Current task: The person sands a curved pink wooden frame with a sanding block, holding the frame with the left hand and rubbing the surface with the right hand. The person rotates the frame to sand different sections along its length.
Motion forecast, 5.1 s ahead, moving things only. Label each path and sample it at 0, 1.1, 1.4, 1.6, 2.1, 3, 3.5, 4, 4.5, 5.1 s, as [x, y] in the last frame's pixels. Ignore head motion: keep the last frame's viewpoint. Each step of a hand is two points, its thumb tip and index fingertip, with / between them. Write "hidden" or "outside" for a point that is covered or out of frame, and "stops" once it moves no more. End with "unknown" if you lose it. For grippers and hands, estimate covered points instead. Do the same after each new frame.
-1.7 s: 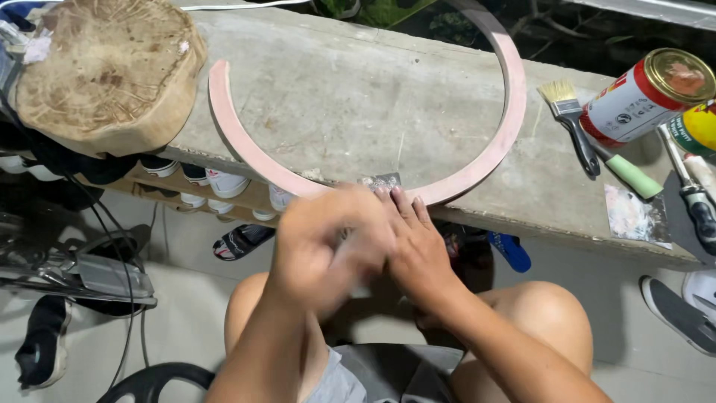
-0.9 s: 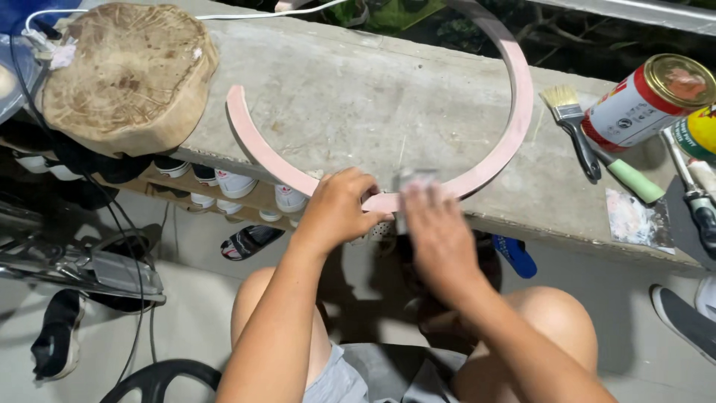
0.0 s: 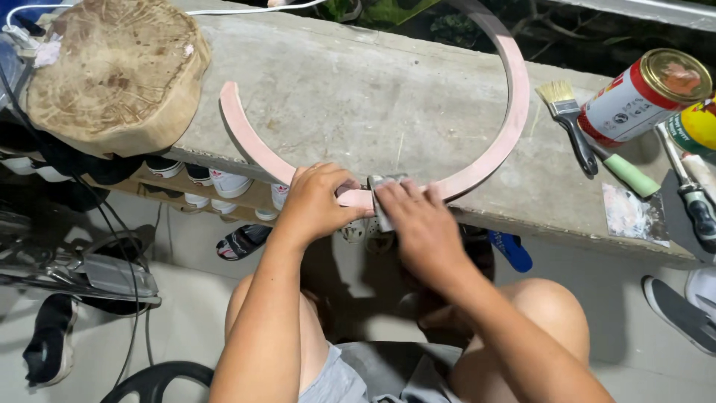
gray sandpaper pad: [386, 197] [432, 187] [466, 168] [389, 195] [397, 189] [411, 203] [410, 202] [407, 197] [381, 189] [395, 202]
left hand: [371, 215]/[358, 191] [371, 213]/[363, 189] [363, 216]/[362, 189] [363, 217]/[362, 189] [357, 214]/[358, 180] [339, 211]/[343, 171] [346, 213]/[345, 170] [347, 216]/[349, 173] stops
right hand: [408, 218]/[385, 187] [439, 213]/[435, 181] [461, 200]/[457, 164] [410, 226]/[392, 191] [418, 217]/[389, 189] [423, 231]/[395, 204] [429, 232]/[394, 202] [425, 227]/[394, 194] [411, 229]/[376, 198] [424, 236]/[381, 205]

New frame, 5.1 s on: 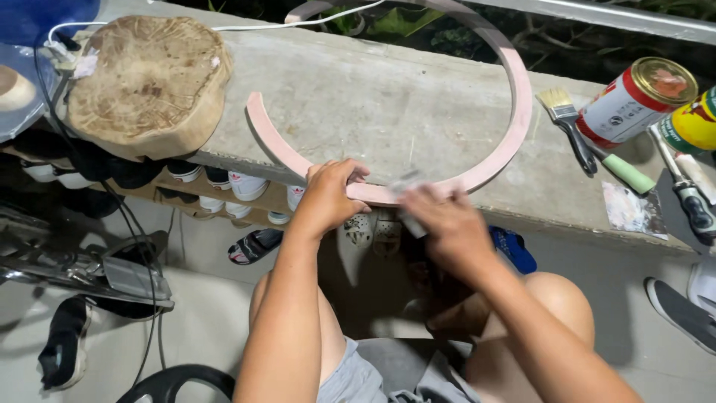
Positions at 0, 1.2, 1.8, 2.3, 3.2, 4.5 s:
gray sandpaper pad: [411, 199] [435, 196] [425, 211] [405, 214] [416, 240] [410, 193]
left hand: [364, 212]/[366, 175] [375, 211]/[373, 177] [387, 188]/[398, 182] [378, 183]/[391, 181] [409, 204]/[416, 203] [368, 209]/[368, 179]
right hand: [438, 231]/[398, 202] [445, 208]/[444, 182] [438, 236]/[422, 203] [433, 240]/[429, 226] [413, 229]/[413, 209] [396, 213]/[391, 199]

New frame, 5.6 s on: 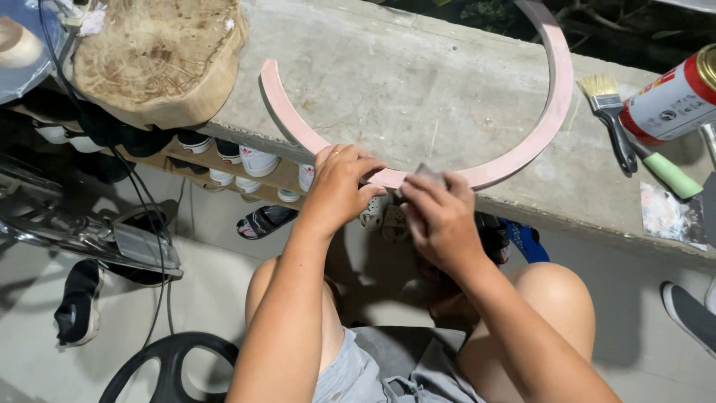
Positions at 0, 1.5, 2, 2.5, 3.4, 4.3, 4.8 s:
curved pink wooden frame: [559, 101] [576, 79] [586, 69] [586, 60] [573, 62] [570, 59] [586, 75]
gray sandpaper pad: [425, 179] [514, 166] [509, 151] [398, 24] outside [447, 84] [567, 174]
left hand: [383, 194]/[384, 168] [396, 187]/[405, 169] [399, 191]/[406, 167] [332, 106]/[282, 71] [307, 108]/[307, 76] [321, 159]/[319, 138] [441, 223]/[440, 190]
right hand: [412, 199]/[409, 187] [491, 181]/[497, 155] [487, 164]/[498, 139] [385, 33]/outside outside [432, 101]/[426, 71] [581, 168]/[562, 151]

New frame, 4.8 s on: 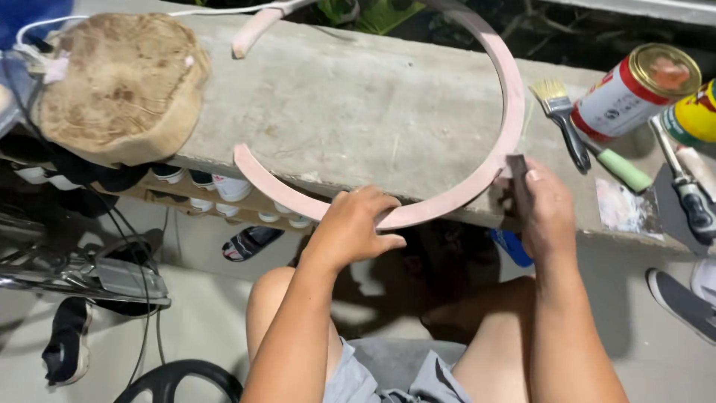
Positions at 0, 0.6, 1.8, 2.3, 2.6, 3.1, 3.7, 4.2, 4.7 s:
curved pink wooden frame: [512, 90] [510, 94] [512, 80] [511, 67] [511, 69] [508, 68] [496, 63] [498, 70] [500, 72]
gray sandpaper pad: [518, 179] [455, 197] [496, 167] [451, 177] [438, 176] [475, 157] [442, 161] [474, 163] [476, 162]
left hand: [401, 237]/[398, 205] [414, 222]/[405, 195] [423, 217]/[418, 193] [416, 200]/[412, 178] [411, 199]/[403, 173] [409, 201]/[396, 177] stops
right hand: [528, 174]/[512, 158] [434, 218]/[429, 203] [465, 191]/[460, 179] [438, 197]/[430, 184] [425, 195]/[421, 183] [444, 183]/[439, 172] [424, 189]/[414, 174] [449, 178]/[447, 165] [447, 188]/[439, 174]

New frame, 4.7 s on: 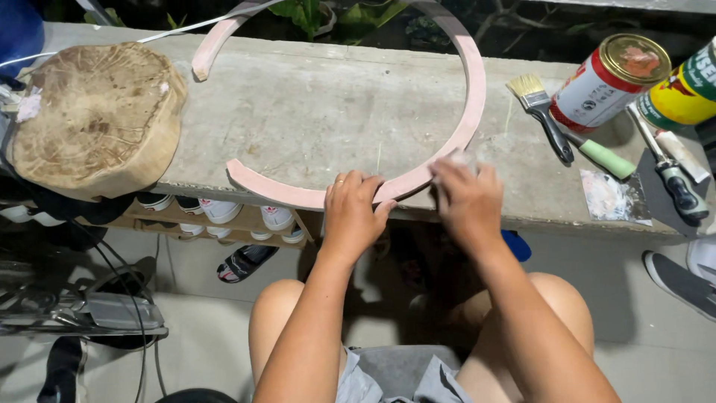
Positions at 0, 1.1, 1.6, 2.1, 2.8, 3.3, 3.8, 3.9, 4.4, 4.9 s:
gray sandpaper pad: [460, 162] [455, 165] [459, 157] [447, 166] [434, 176] [487, 150] [498, 154] [499, 152] [461, 159] [452, 162]
left hand: [393, 210]/[383, 184] [394, 206]/[382, 182] [395, 209]/[384, 183] [394, 206]/[382, 182] [393, 207]/[382, 184] [399, 209]/[387, 182] [434, 195]/[430, 170] [437, 195]/[432, 173] [427, 198]/[428, 179] [399, 205]/[390, 179]
right hand: [434, 191]/[425, 178] [434, 178]/[430, 171] [436, 183]/[427, 175] [431, 180]/[423, 172] [425, 192]/[413, 185] [461, 169]/[452, 160] [491, 167]/[486, 154] [494, 167]/[487, 155] [457, 174]/[454, 161] [431, 194]/[423, 177]

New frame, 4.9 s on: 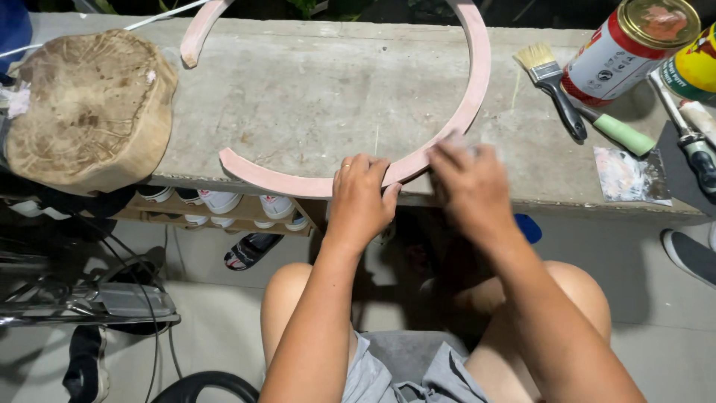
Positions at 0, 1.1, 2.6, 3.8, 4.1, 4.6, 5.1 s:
curved pink wooden frame: [479, 54] [472, 50] [475, 44] [475, 40] stops
gray sandpaper pad: [453, 144] [481, 140] [440, 151] [490, 103] [484, 104] [466, 124] [472, 123]
right hand: [431, 179]/[422, 161] [475, 145]/[469, 128] [438, 169]/[424, 155] [473, 135]/[457, 121] [469, 139]/[451, 124] [465, 148]/[449, 132] [463, 162]/[440, 146]

